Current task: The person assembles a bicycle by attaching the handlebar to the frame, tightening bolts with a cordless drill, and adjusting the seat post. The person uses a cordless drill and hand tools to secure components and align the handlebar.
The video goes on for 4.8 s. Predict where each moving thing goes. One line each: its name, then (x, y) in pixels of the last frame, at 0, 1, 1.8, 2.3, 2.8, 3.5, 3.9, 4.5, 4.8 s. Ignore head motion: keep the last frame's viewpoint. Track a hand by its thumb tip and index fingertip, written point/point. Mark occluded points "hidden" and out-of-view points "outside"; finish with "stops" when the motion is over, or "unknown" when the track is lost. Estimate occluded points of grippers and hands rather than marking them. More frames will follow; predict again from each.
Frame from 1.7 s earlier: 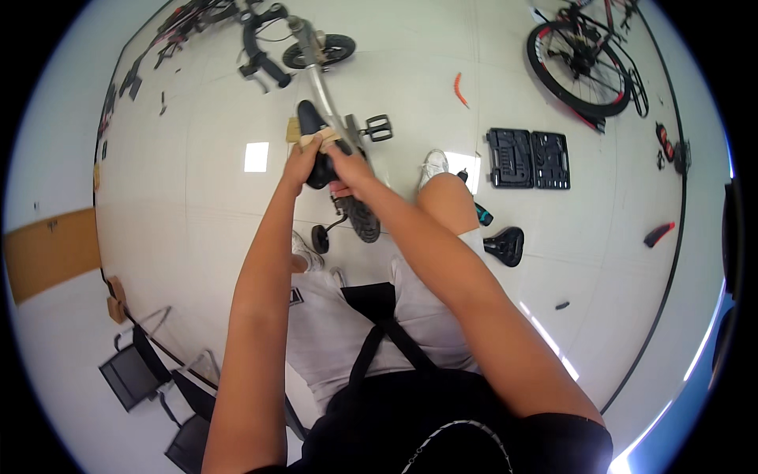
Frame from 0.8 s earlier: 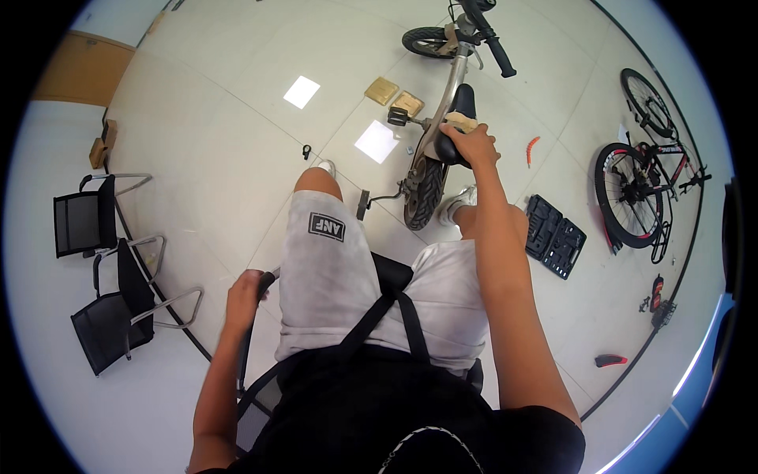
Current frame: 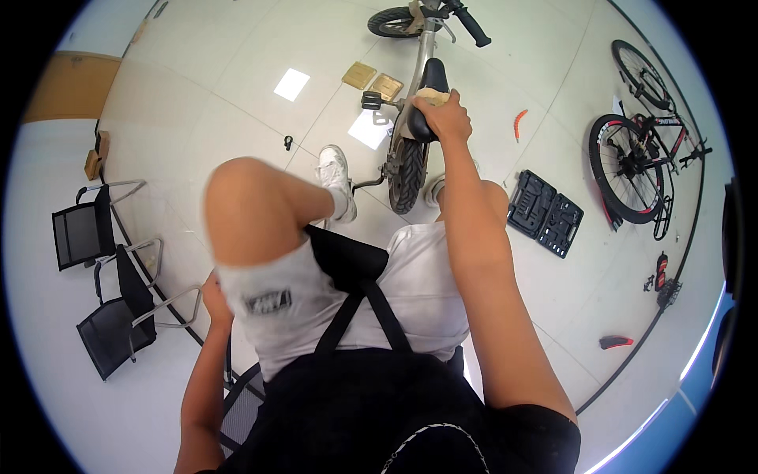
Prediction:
small silver children's bicycle: (416, 89) (418, 72) (430, 87) (434, 85) (428, 87) (436, 85) stops
left hand: (223, 268)/(229, 278) (232, 266)/(234, 276) (224, 267)/(229, 280) (204, 229)/(206, 221) (418, 84)/(411, 64) (429, 88)/(419, 73) (428, 76)/(416, 83) (423, 77)/(416, 82) (415, 80)/(409, 83)
right hand: (414, 103)/(455, 96) (403, 92)/(444, 86) (391, 103)/(437, 96) (425, 88)/(415, 110) (421, 118)/(411, 123) (416, 127)/(413, 134) (431, 128)/(416, 131) (448, 141)/(432, 130) (495, 157)/(486, 146)

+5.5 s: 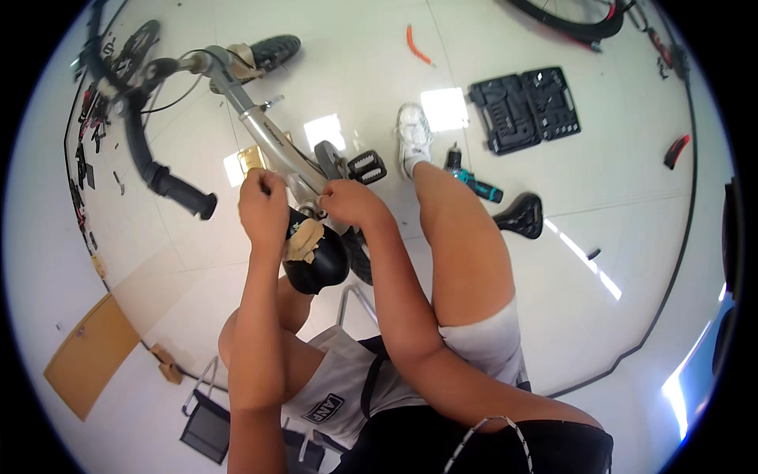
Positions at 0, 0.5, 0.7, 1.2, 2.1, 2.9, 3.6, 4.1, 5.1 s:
small silver children's bicycle: (288, 160) (284, 164) (270, 180) (262, 207) (274, 212) (278, 185) (249, 203) (243, 214) (272, 184)
left hand: (278, 174)/(271, 181) (248, 223)/(253, 210) (207, 214)/(211, 196) (202, 211)/(211, 191) (205, 194)/(215, 172) (334, 239)/(308, 203) unknown
right hand: (321, 196)/(327, 199) (299, 225)/(331, 185) (295, 226)/(322, 189) (301, 225)/(324, 191) (290, 232)/(309, 186) (313, 206)/(332, 197) (287, 249)/(307, 231) (291, 273)/(290, 245) (335, 257)/(342, 240)

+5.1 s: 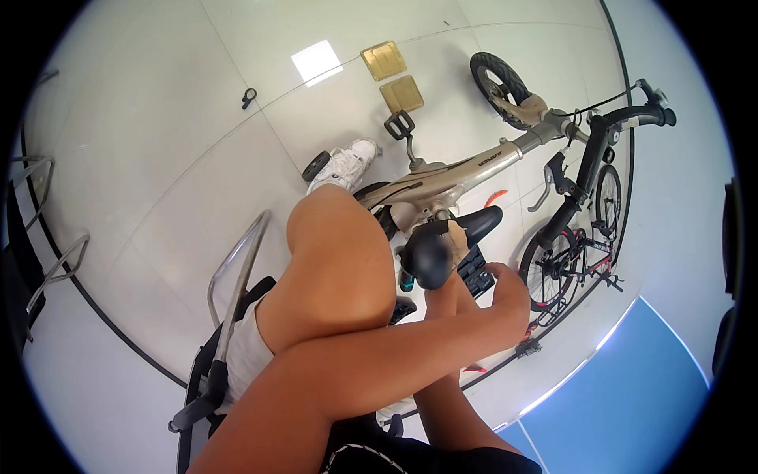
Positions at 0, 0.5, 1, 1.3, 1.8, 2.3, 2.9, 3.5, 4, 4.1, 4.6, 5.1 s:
small silver children's bicycle: (462, 175) (464, 173) (463, 171) (464, 172) (465, 174) (468, 172) (469, 177) (465, 205) (462, 189) (463, 188) (464, 185) (459, 170)
right hand: (430, 269)/(430, 258) (432, 261)/(431, 250) (444, 244)/(442, 234) (444, 244)/(442, 234) (448, 258)/(445, 245) (477, 226)/(460, 220) (450, 238)/(449, 226) (435, 234)/(408, 223) (437, 231)/(405, 230) (437, 231)/(405, 230) (426, 214)/(408, 214) (394, 198)/(389, 193)

